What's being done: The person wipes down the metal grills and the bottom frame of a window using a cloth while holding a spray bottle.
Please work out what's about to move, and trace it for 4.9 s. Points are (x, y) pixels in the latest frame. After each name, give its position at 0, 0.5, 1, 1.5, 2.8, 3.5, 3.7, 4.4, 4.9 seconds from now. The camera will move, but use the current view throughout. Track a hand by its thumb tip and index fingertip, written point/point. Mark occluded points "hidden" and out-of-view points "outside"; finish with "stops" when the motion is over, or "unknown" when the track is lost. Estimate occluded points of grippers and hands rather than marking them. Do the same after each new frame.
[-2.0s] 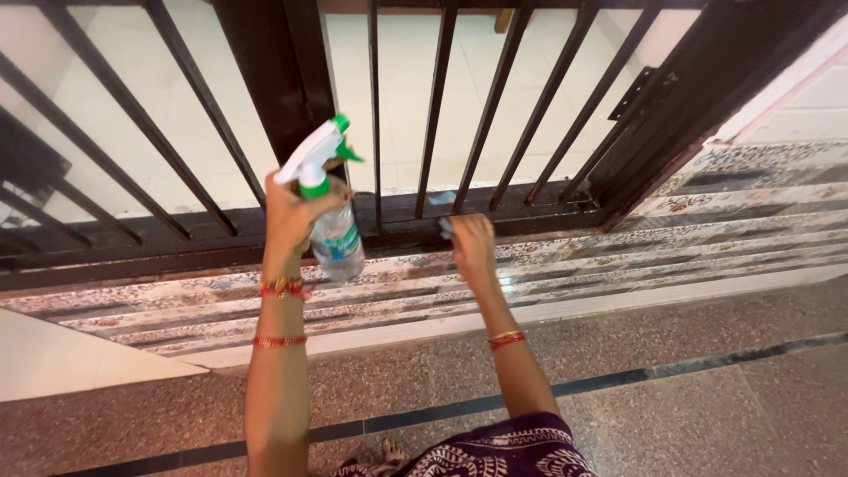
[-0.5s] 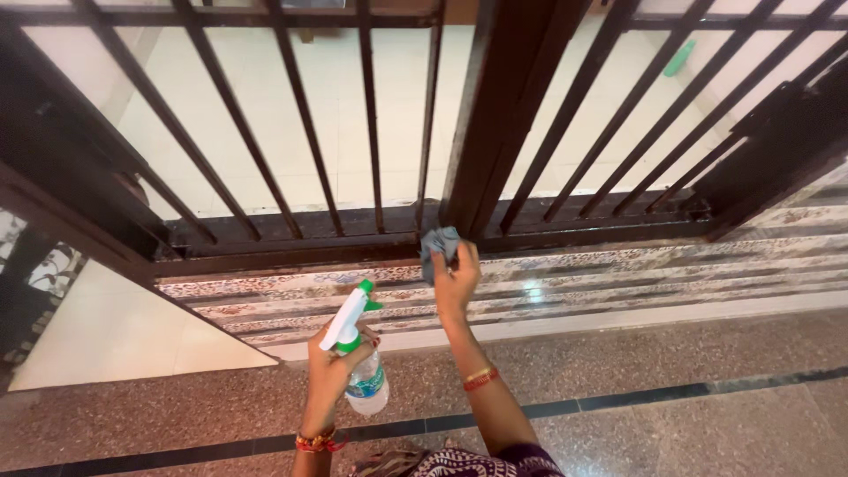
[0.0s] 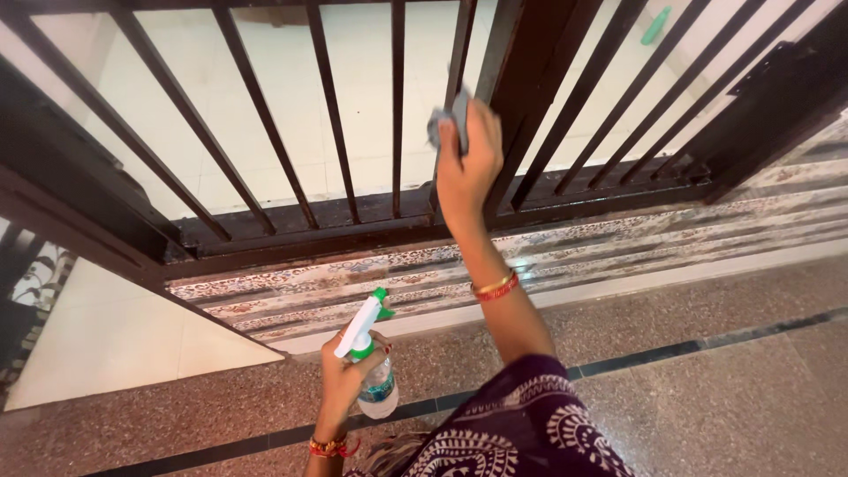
clear spray bottle with white and green trigger: (370, 363) (369, 366) (358, 371) (336, 384) (291, 391) (293, 389) (304, 381) (291, 383) (274, 384)
small grey-blue cloth: (447, 125) (432, 132) (429, 231) (334, 228) (361, 234) (240, 254) (318, 240) (301, 238) (224, 241)
left hand: (385, 353)/(379, 321) (385, 357)/(378, 321) (373, 361)/(364, 326) (348, 373)/(337, 345) (302, 378)/(287, 357) (303, 379)/(291, 363) (316, 370)/(305, 354) (302, 372)/(288, 356) (285, 372)/(273, 358)
right hand: (449, 118)/(463, 92) (436, 139)/(449, 113) (426, 239)/(436, 213) (337, 242)/(328, 229) (355, 242)/(351, 218) (250, 250)/(231, 225) (316, 250)/(310, 224) (270, 259)/(274, 224) (233, 255)/(204, 232)

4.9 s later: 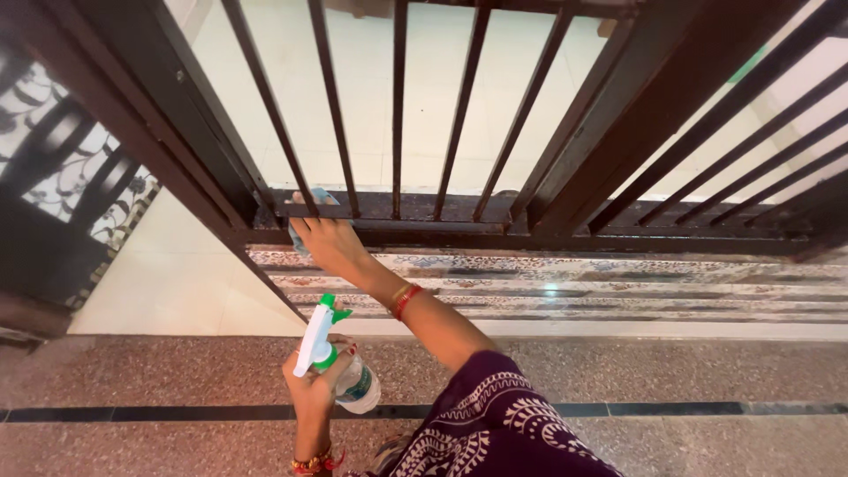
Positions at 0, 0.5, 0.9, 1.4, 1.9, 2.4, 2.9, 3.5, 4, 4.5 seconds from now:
clear spray bottle with white and green trigger: (338, 363) (359, 357) (355, 361) (364, 363) (434, 355) (504, 318) (543, 242) (547, 219) (536, 218) (548, 218)
small grey-blue cloth: (307, 219) (470, 233) (390, 228) (386, 220) (515, 233) (653, 257) (658, 266) (684, 210) (756, 46) (623, 190)
left hand: (349, 353)/(339, 338) (372, 350)/(363, 327) (367, 355)/(357, 333) (373, 356)/(362, 333) (443, 348)/(434, 323) (516, 312)/(511, 290) (552, 237)/(545, 206) (562, 218)/(567, 177) (550, 216)/(550, 179) (561, 219)/(567, 175)
right hand: (313, 233)/(292, 207) (455, 258)/(459, 217) (349, 270)/(370, 243) (364, 234)/(353, 213) (513, 256)/(493, 241) (655, 274)/(655, 248) (664, 284)/(670, 258) (695, 227)/(701, 203) (748, 81)/(789, 34) (616, 206)/(601, 187)

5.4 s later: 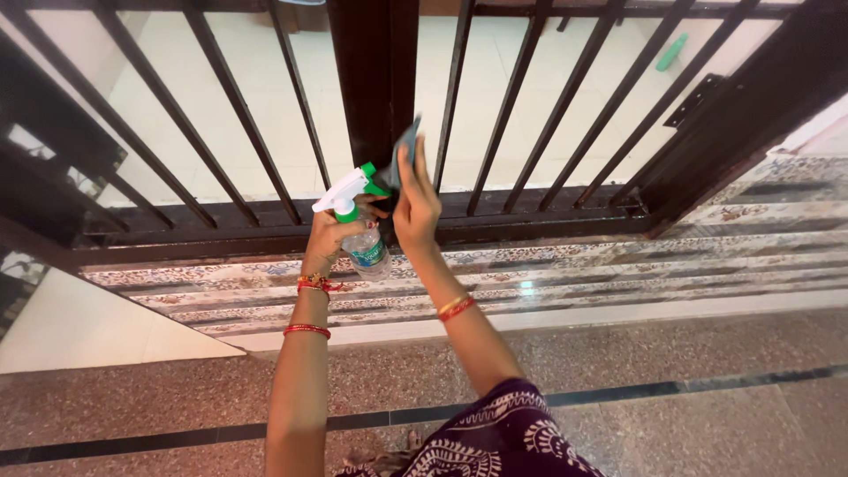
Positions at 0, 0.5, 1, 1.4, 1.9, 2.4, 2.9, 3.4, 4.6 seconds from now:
small grey-blue cloth: (401, 152) (480, 151) (432, 97) (421, 202) (539, 152) (507, 51) (468, 172) (468, 216) (455, 236)
left hand: (366, 227)/(372, 183) (362, 229)/(368, 179) (361, 229)/(367, 178) (359, 229)/(366, 178) (361, 230)/(365, 181) (359, 233)/(362, 183) (355, 231)/(359, 180) (353, 231)/(356, 181) (349, 236)/(354, 184)
right hand: (411, 179)/(404, 146) (483, 170)/(490, 143) (428, 107)/(444, 82) (431, 218)/(436, 187) (527, 168)/(546, 140) (518, 34)/(509, 36) (471, 167)/(456, 169) (467, 223)/(465, 200) (460, 243)/(451, 216)

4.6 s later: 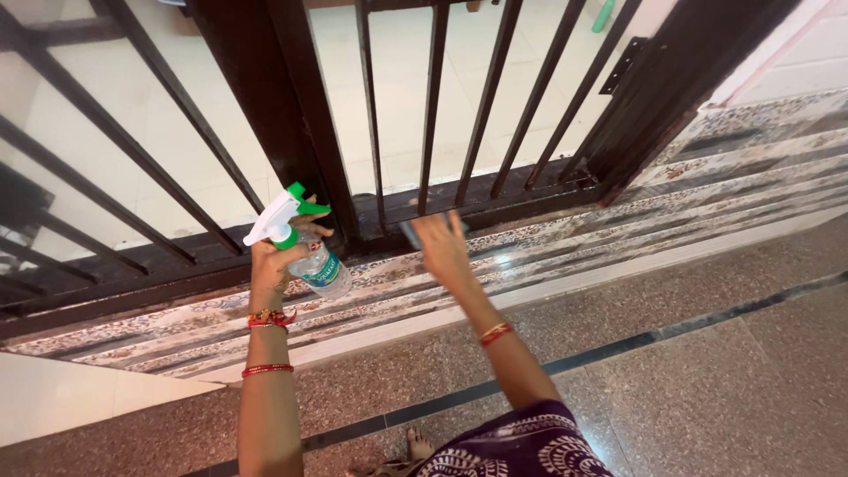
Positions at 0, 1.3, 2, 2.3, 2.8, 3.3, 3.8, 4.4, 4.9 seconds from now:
small grey-blue cloth: (421, 232) (440, 224) (447, 229) (418, 233) (494, 200) (402, 85) (403, 207) (479, 56) (454, 189)
right hand: (427, 239)/(414, 213) (436, 231)/(424, 213) (413, 247)/(417, 209) (417, 253)/(396, 224) (497, 202)/(496, 179) (412, 115)/(391, 82) (417, 220)/(396, 208) (478, 87)/(467, 56) (454, 207)/(448, 189)

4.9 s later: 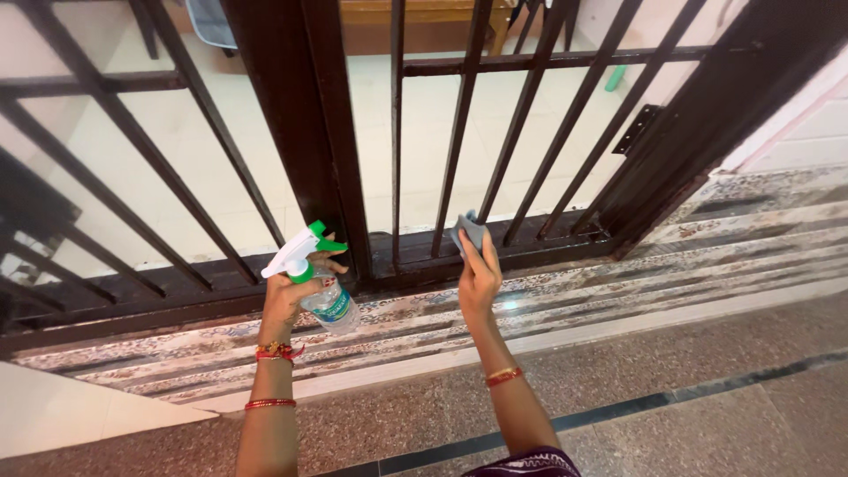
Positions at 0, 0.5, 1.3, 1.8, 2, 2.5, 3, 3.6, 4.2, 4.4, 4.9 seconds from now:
clear spray bottle with white and green trigger: (318, 285) (312, 284) (313, 289) (326, 292) (331, 293) (326, 293) (324, 295) (335, 285) (332, 283) (338, 287) (354, 288)
small grey-blue cloth: (469, 232) (588, 129) (516, 242) (543, 193) (524, 232) (566, 204) (516, 247) (377, 249) (375, 251) (380, 254) (397, 252)
left hand: (323, 288)/(324, 235) (321, 287)/(320, 236) (318, 292)/(318, 238) (335, 294)/(336, 238) (340, 295)/(342, 241) (339, 294)/(342, 246) (336, 297)/(344, 252) (351, 284)/(351, 253) (351, 299)/(336, 249) (342, 322)/(300, 283) outside
right hand: (468, 250)/(463, 232) (571, 161)/(574, 133) (511, 255)/(502, 244) (528, 204)/(523, 198) (513, 242)/(510, 238) (546, 225)/(547, 210) (506, 263)/(505, 250) (319, 323)/(364, 244) (313, 307)/(339, 253) (308, 310)/(365, 247) (330, 305)/(383, 244)

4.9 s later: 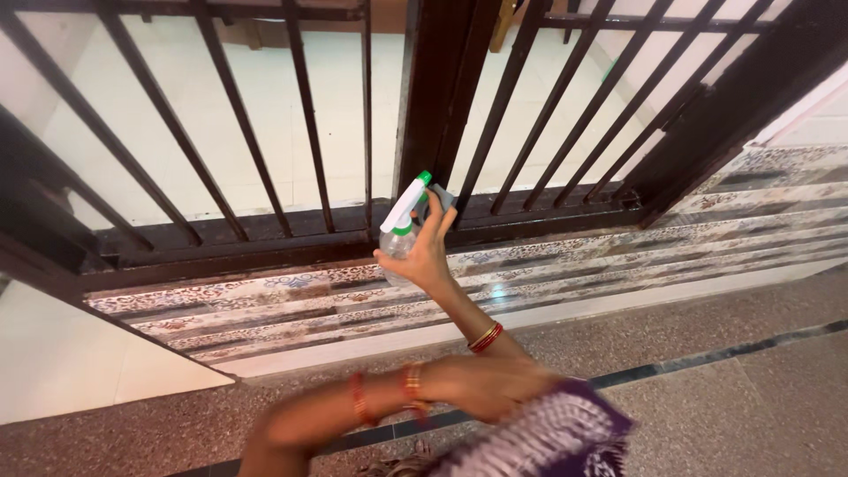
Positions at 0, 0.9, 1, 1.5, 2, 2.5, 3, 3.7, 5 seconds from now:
clear spray bottle with white and green trigger: (400, 233) (401, 236) (399, 236) (396, 233) (396, 234) (393, 234) (391, 232) (392, 230) (374, 235)
small grey-blue cloth: (443, 200) (436, 203) (434, 203) (435, 200) (434, 199) (430, 199) (429, 198) (430, 196) (512, 81)
left hand: (534, 425)/(540, 420) (510, 410)/(548, 424) (472, 409)/(518, 422) outside outside (408, 440)/(407, 437) (311, 456)/(309, 455) (398, 245)/(372, 210) (388, 230)/(385, 198)
right hand: (376, 249)/(430, 192) (376, 253)/(427, 194) (373, 254)/(426, 194) (373, 250)/(426, 191) (372, 249)/(423, 191) (370, 252)/(419, 193) (368, 248)/(417, 191) (363, 254)/(418, 190) (500, 102)/(537, 61)

